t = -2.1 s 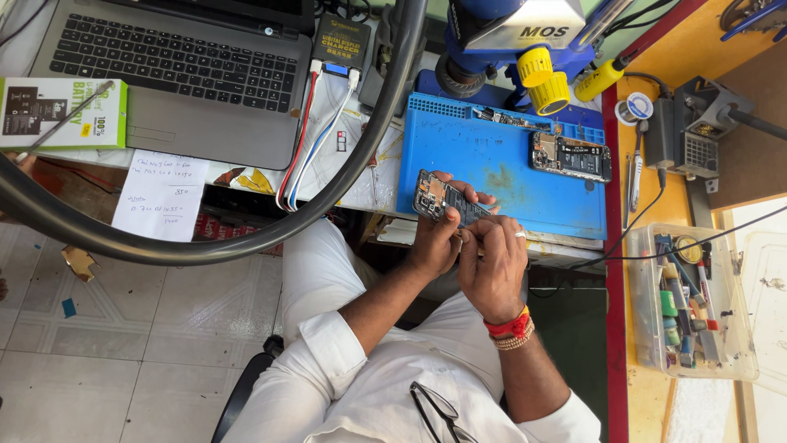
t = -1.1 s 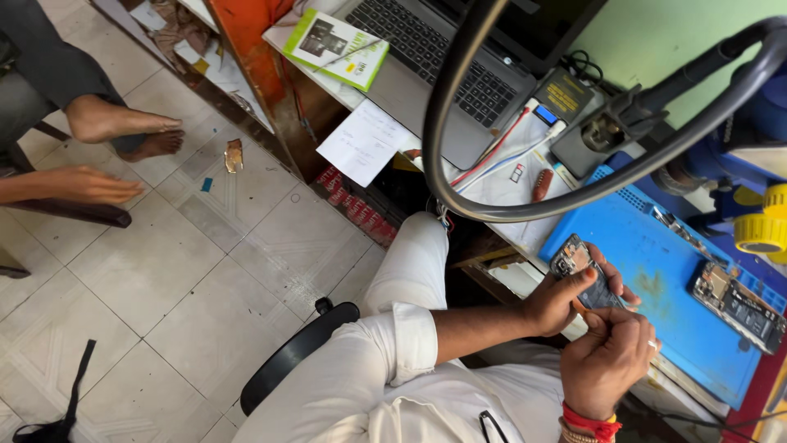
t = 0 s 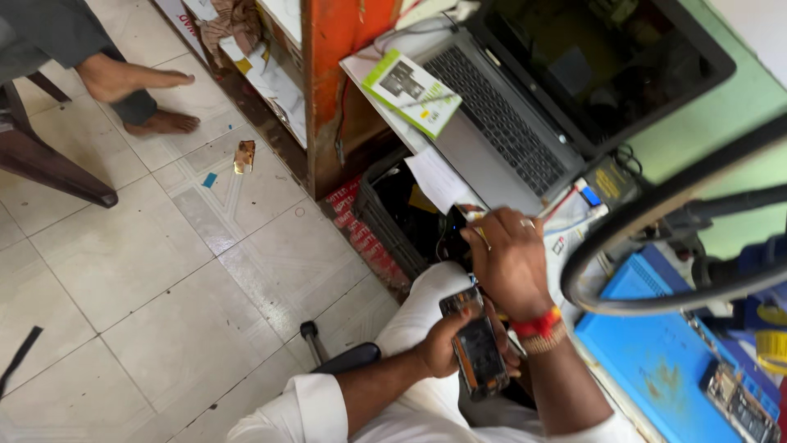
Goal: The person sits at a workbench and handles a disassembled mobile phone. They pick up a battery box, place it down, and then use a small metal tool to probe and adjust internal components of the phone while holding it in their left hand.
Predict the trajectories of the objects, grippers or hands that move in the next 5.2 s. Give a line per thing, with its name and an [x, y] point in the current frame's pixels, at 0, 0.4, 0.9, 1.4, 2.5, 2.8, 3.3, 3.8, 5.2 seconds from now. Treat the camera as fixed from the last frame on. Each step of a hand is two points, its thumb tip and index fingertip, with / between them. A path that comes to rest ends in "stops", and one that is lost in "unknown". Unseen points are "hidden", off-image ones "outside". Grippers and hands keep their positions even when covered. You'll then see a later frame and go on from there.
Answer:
opened phone with orange battery tab: [475, 345] [457, 328] [451, 301] [457, 322] [702, 421] [697, 408] [700, 393] [694, 390] [610, 373]
thin metal pry tool: [425, 101] [403, 89] hidden hidden outside outside outside outside hidden
left hand: [465, 309]/[490, 327] [459, 295]/[472, 310] [454, 278]/[464, 293] [464, 292]/[479, 307] [697, 391]/[724, 390] [692, 379]/[716, 382] [690, 362]/[719, 369] [683, 358]/[716, 366] [602, 329]/[638, 353]
right hand: [472, 233]/[475, 229] [419, 96]/[411, 89] [413, 82]/[413, 75] [399, 168]/[381, 141] outside outside outside outside outside

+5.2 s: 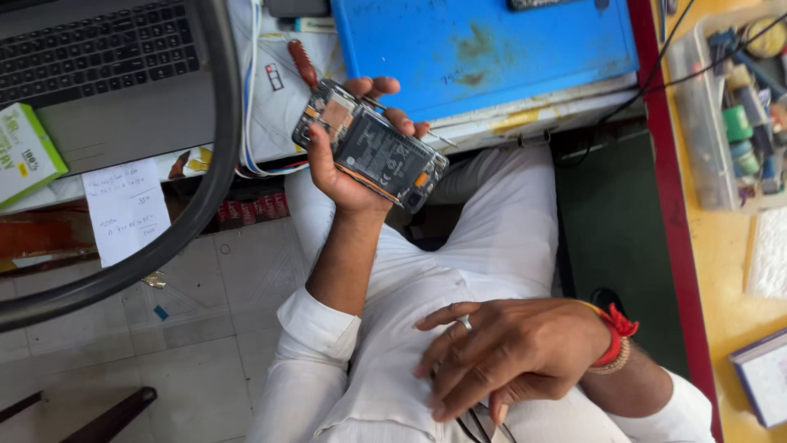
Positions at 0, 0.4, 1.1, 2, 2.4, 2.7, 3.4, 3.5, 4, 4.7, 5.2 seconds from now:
opened phone with orange battery tab: [370, 146] [384, 136] [461, 181] [465, 175] [463, 186] [458, 178] [436, 69] [437, 64] [444, 57] [422, 28] [440, 23]
thin metal pry tool: hidden hidden hidden hidden hidden hidden hidden hidden hidden [554, 12] [550, 82]
black-framed eyeglasses: [482, 425] [524, 342] [598, 199] [534, 183] [567, 178] [667, 202] hidden hidden hidden hidden hidden
left hand: [308, 130]/[369, 92] [321, 112]/[380, 68] [425, 148]/[489, 138] [431, 160]/[474, 128] [424, 174]/[472, 137] [416, 157]/[462, 125] [377, 37]/[435, 1] [382, 35]/outside [388, 33]/outside [351, 6]/outside [358, 20]/outside
right hand: [504, 423]/[459, 404] [532, 438]/[497, 430] [640, 163]/[658, 167] [610, 179]/[588, 178] [668, 175]/[650, 171] outside outside outside [565, 32]/[571, 7] [555, 36]/[552, 27] [480, 70]/[488, 58]

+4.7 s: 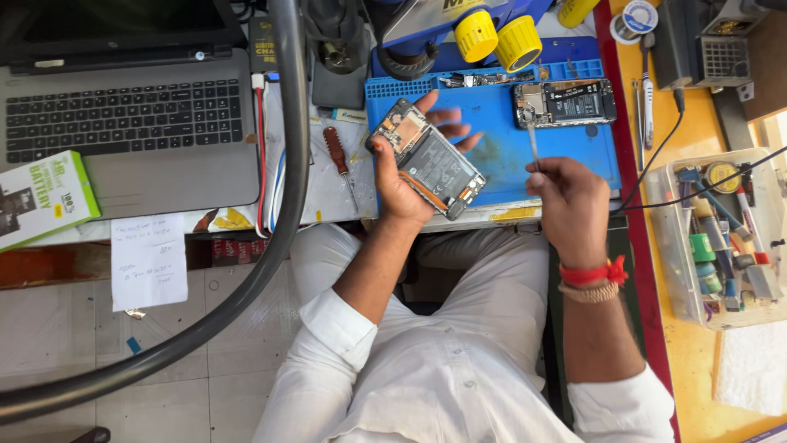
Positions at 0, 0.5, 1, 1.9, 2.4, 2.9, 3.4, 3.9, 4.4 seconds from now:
opened phone with orange battery tab: [425, 159] [441, 154] [440, 153] [433, 154] [436, 154] [438, 152] [433, 148] [434, 148] [445, 153]
thin metal pry tool: [535, 154] [527, 220] [495, 247] [500, 234] [504, 231] [495, 226] [491, 233] [488, 213] [503, 208]
left hand: [369, 141]/[433, 96] [373, 145]/[446, 100] [365, 143]/[445, 103] [365, 145]/[434, 116] [370, 146]/[440, 120] [376, 137]/[448, 120] [374, 131]/[435, 111] [375, 129]/[433, 111] [391, 127]/[452, 115]
right hand: [535, 172]/[533, 164] [471, 198]/[478, 192] [457, 217]/[467, 220] [461, 211]/[472, 210] [462, 208]/[468, 206] [462, 207]/[465, 205] [460, 205]/[460, 204] [464, 204]/[464, 200] [469, 201]/[471, 194]

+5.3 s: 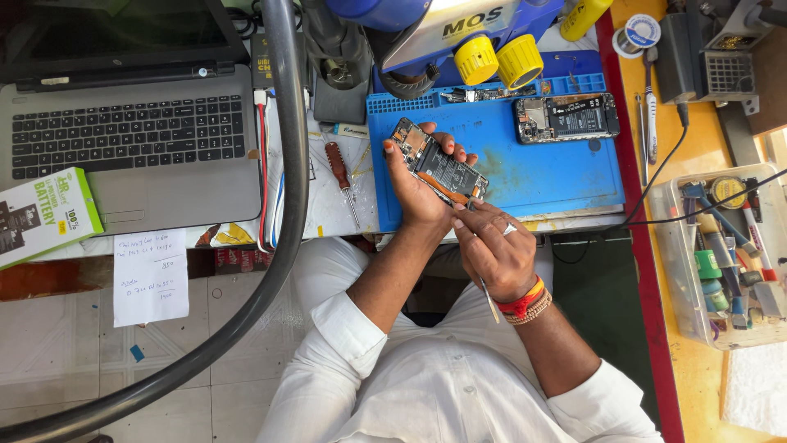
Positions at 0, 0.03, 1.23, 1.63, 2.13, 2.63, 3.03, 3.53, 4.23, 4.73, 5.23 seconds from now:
opened phone with orange battery tab: [438, 166] [438, 166] [441, 169] [445, 171] [446, 179] [446, 176] [472, 171] [486, 177] stops
thin metal pry tool: [481, 273] [481, 273] [483, 267] [527, 241] [478, 238] [455, 265] [485, 258] [505, 263] [587, 236] [558, 241] [558, 241]
left hand: [381, 144]/[432, 128] [381, 144]/[431, 129] [385, 146]/[425, 139] [377, 148]/[439, 134] [379, 161]/[441, 138] [401, 152]/[438, 138] [451, 161]/[467, 125] [469, 201]/[478, 126] [485, 207]/[480, 129] stops
right hand: [460, 222]/[458, 222] [461, 222]/[458, 222] [473, 216]/[469, 215] [468, 219]/[481, 218] [483, 229]/[474, 200] [472, 234]/[460, 213] [505, 218]/[491, 202] [516, 212]/[509, 209] [534, 213]/[548, 211] [513, 221]/[527, 222] [514, 220]/[527, 220]

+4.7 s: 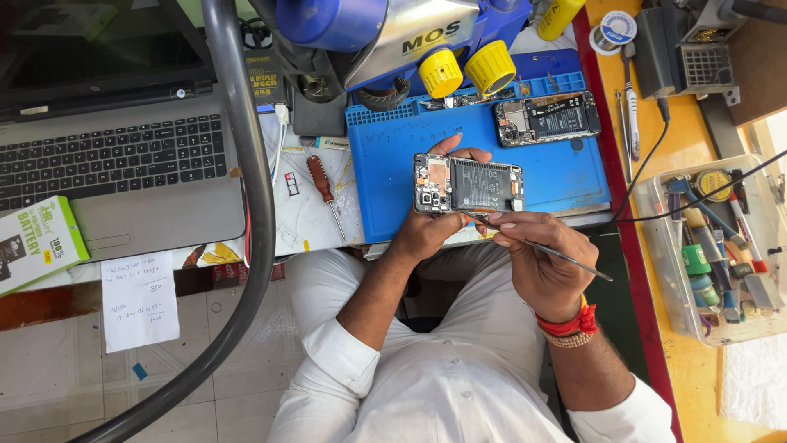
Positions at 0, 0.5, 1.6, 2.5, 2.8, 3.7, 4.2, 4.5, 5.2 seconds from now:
opened phone with orange battery tab: [469, 186] [469, 186] [462, 182] [459, 187] [459, 185] [451, 186] [450, 187] [446, 186] [444, 182]
thin metal pry tool: [541, 247] [541, 247] [526, 260] [512, 274] [510, 274] [543, 237] [520, 246] [515, 229] [536, 256]
left hand: [467, 215]/[458, 138] [468, 216]/[458, 138] [472, 206]/[450, 157] [478, 200]/[444, 162] [481, 198]/[443, 162] [476, 207]/[441, 161] [464, 198]/[432, 163] [455, 200]/[430, 161] [433, 196]/[420, 153]
right hand: [495, 229]/[508, 229] [496, 227]/[508, 227] [490, 223]/[502, 229] [485, 226]/[493, 230] [487, 224]/[491, 229] [501, 213]/[514, 214] [492, 210]/[498, 217] [485, 200]/[497, 206] [497, 224]/[513, 234]

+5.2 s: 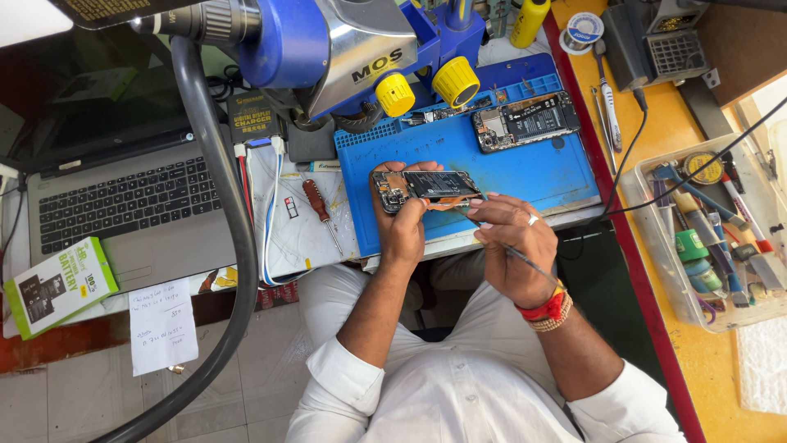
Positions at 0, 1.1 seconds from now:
thin metal pry tool: [510, 250] [490, 251]
right hand: [471, 222]/[484, 230] [466, 219]/[464, 220]

